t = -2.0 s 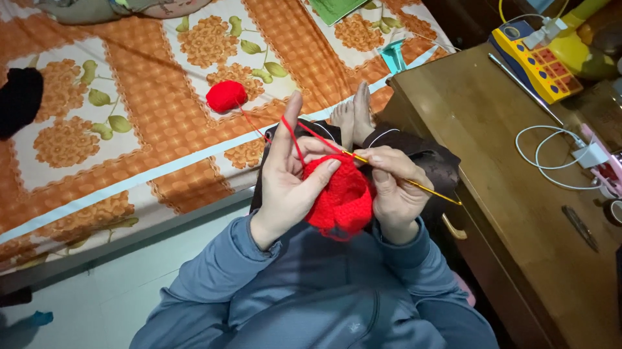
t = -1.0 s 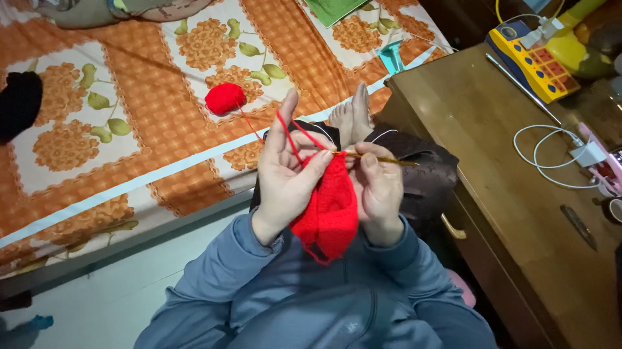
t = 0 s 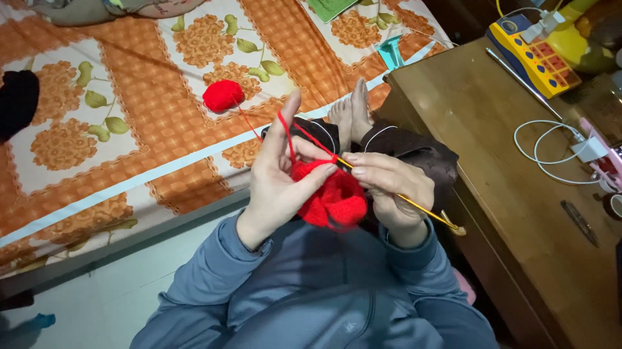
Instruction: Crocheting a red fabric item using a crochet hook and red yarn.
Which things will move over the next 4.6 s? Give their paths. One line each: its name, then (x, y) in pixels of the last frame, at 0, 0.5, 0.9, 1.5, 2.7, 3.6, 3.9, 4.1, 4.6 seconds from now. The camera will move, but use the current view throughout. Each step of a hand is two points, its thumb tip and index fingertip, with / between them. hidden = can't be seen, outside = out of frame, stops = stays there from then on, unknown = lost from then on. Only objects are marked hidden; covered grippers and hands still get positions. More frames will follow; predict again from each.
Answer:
gold crochet hook: (397, 193) (403, 196) (407, 161) (390, 163) (399, 165) (384, 191) (379, 194) (371, 195) (385, 201)
red crocheted fabric piece: (330, 195) (336, 192) (335, 193) (327, 190) (327, 201) (324, 197) (325, 195) (330, 194) (316, 203)
left hand: (334, 166)/(289, 95) (333, 163)/(322, 126) (333, 165)/(313, 114) (338, 167)/(305, 104) (325, 168)/(299, 112) (323, 163)/(300, 115) (327, 164)/(292, 112) (332, 163)/(297, 114) (327, 170)/(311, 110)
right hand: (357, 183)/(354, 179) (357, 178)/(352, 176) (379, 161)/(366, 161) (351, 160)/(353, 157) (361, 161)/(361, 158) (335, 161)/(334, 168) (337, 161)/(337, 163) (341, 163)/(335, 167) (345, 184)/(348, 186)

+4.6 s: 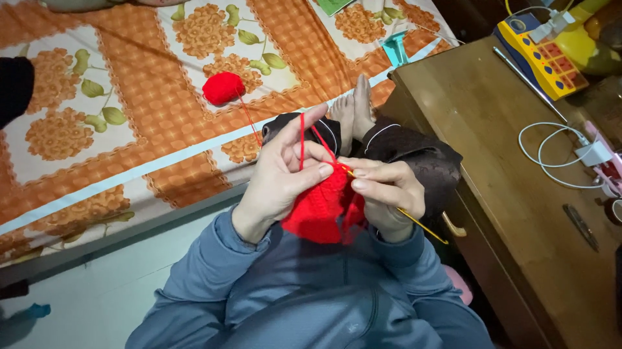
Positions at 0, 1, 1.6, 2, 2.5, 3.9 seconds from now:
gold crochet hook: (393, 205) (384, 153) (388, 152) (366, 148) (395, 166) (385, 167)
red crocheted fabric piece: (321, 204) (310, 186) (317, 191) (311, 190) (325, 199) (321, 210)
left hand: (333, 171)/(317, 108) (351, 181)/(362, 162) (338, 165)/(338, 142) (335, 165)/(332, 143) (338, 170)/(325, 116) (347, 177)/(346, 131)
right hand: (352, 186)/(354, 188) (361, 151)/(361, 140) (360, 150)/(361, 138) (364, 146)/(361, 134) (354, 165)/(357, 158) (349, 170)/(349, 162)

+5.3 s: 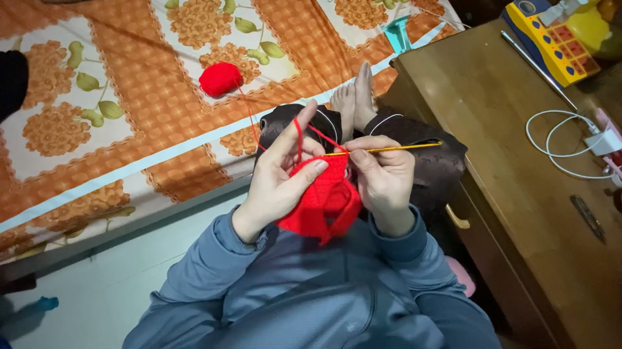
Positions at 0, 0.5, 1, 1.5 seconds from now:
gold crochet hook: (383, 149) (382, 145) (398, 154) (393, 182)
right hand: (352, 152)/(350, 147) (361, 148)/(357, 149) (368, 155)/(364, 155) (354, 166)/(348, 163)

